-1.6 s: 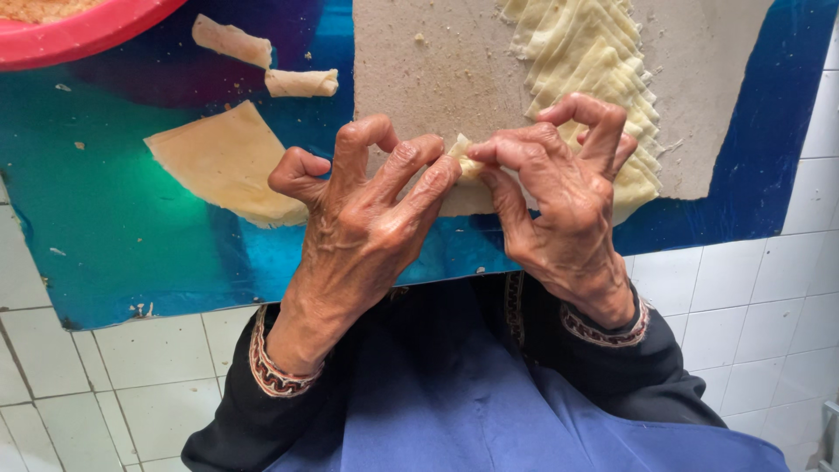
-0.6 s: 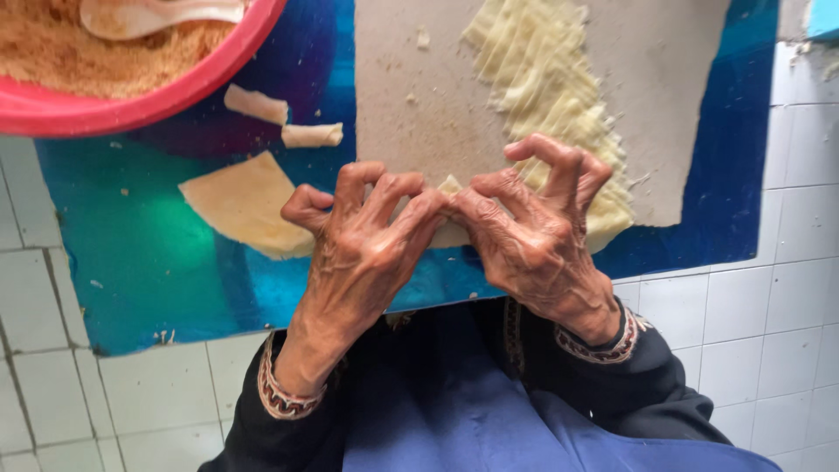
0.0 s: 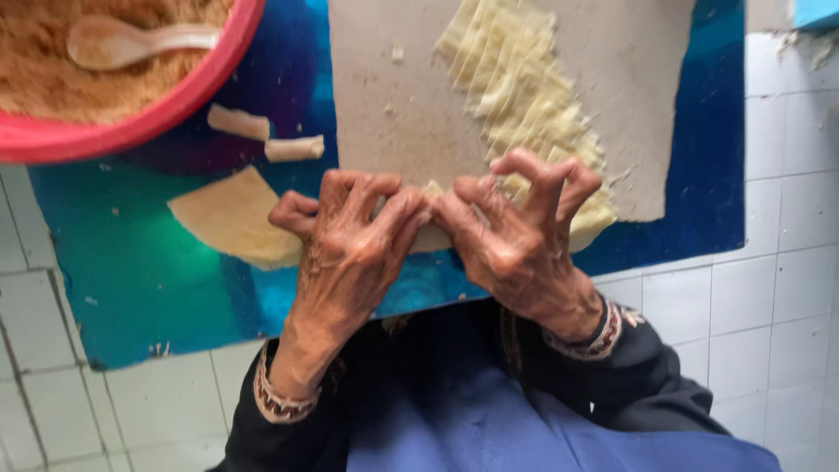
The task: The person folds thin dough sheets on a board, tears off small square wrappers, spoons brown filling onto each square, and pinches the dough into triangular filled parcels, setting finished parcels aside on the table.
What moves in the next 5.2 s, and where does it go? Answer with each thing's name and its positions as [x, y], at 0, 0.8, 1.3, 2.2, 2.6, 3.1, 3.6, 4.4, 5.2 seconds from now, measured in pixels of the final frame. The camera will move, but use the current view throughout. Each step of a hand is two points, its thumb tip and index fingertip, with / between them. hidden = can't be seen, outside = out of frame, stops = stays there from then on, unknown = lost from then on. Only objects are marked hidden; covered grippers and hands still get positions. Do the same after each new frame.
small rolled dough parcel: [433, 198] [433, 194] [435, 192] [432, 169] [407, 166] [296, 187] stops
square dough wrapper: hidden hidden hidden hidden hidden [556, 226] [562, 230] [636, 157] [407, 213]
left hand: [418, 215]/[415, 197] [405, 206]/[412, 192] [404, 207]/[412, 189] [410, 208]/[414, 161] [347, 175]/[354, 152] [462, 251]/[496, 224] [488, 262]/[524, 238] [489, 259]/[535, 233] [402, 247]/[391, 225]
right hand: [441, 212]/[445, 199] [441, 202]/[441, 193] [443, 203]/[440, 191] [454, 191]/[447, 162] [580, 220]/[592, 201] [565, 235]/[574, 227] [549, 252]/[575, 236] [694, 144]/[670, 143] [449, 201]/[430, 193]

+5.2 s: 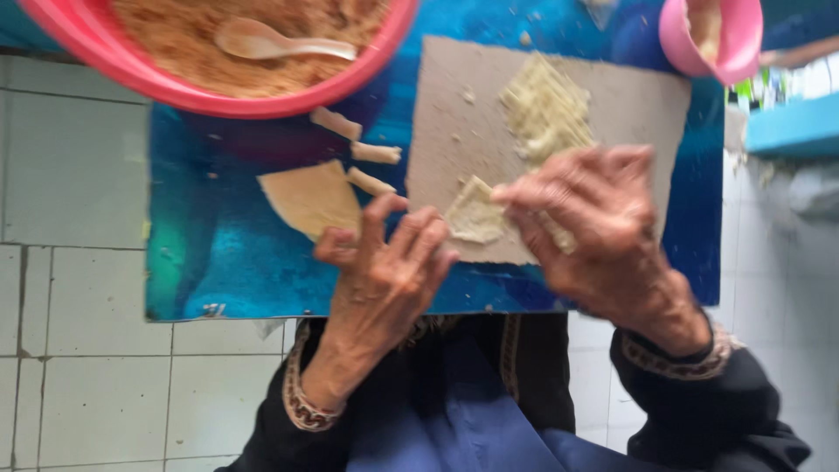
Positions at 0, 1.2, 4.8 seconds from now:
square dough wrapper: [476, 214] [432, 198] [478, 213]
white plastic spoon: [275, 43] [246, 6] hidden
right hand: [510, 210]/[502, 198] outside unknown

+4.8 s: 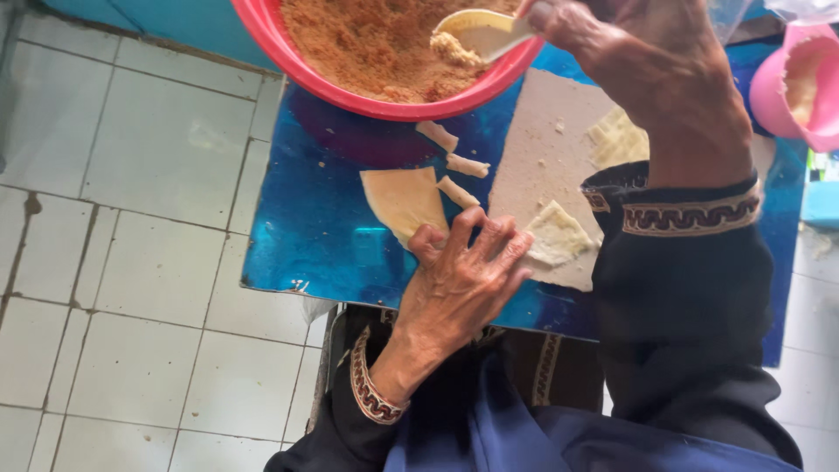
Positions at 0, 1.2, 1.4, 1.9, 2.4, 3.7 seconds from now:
white plastic spoon: hidden [570, 232] [570, 234] [570, 235] [572, 234] [386, 78]

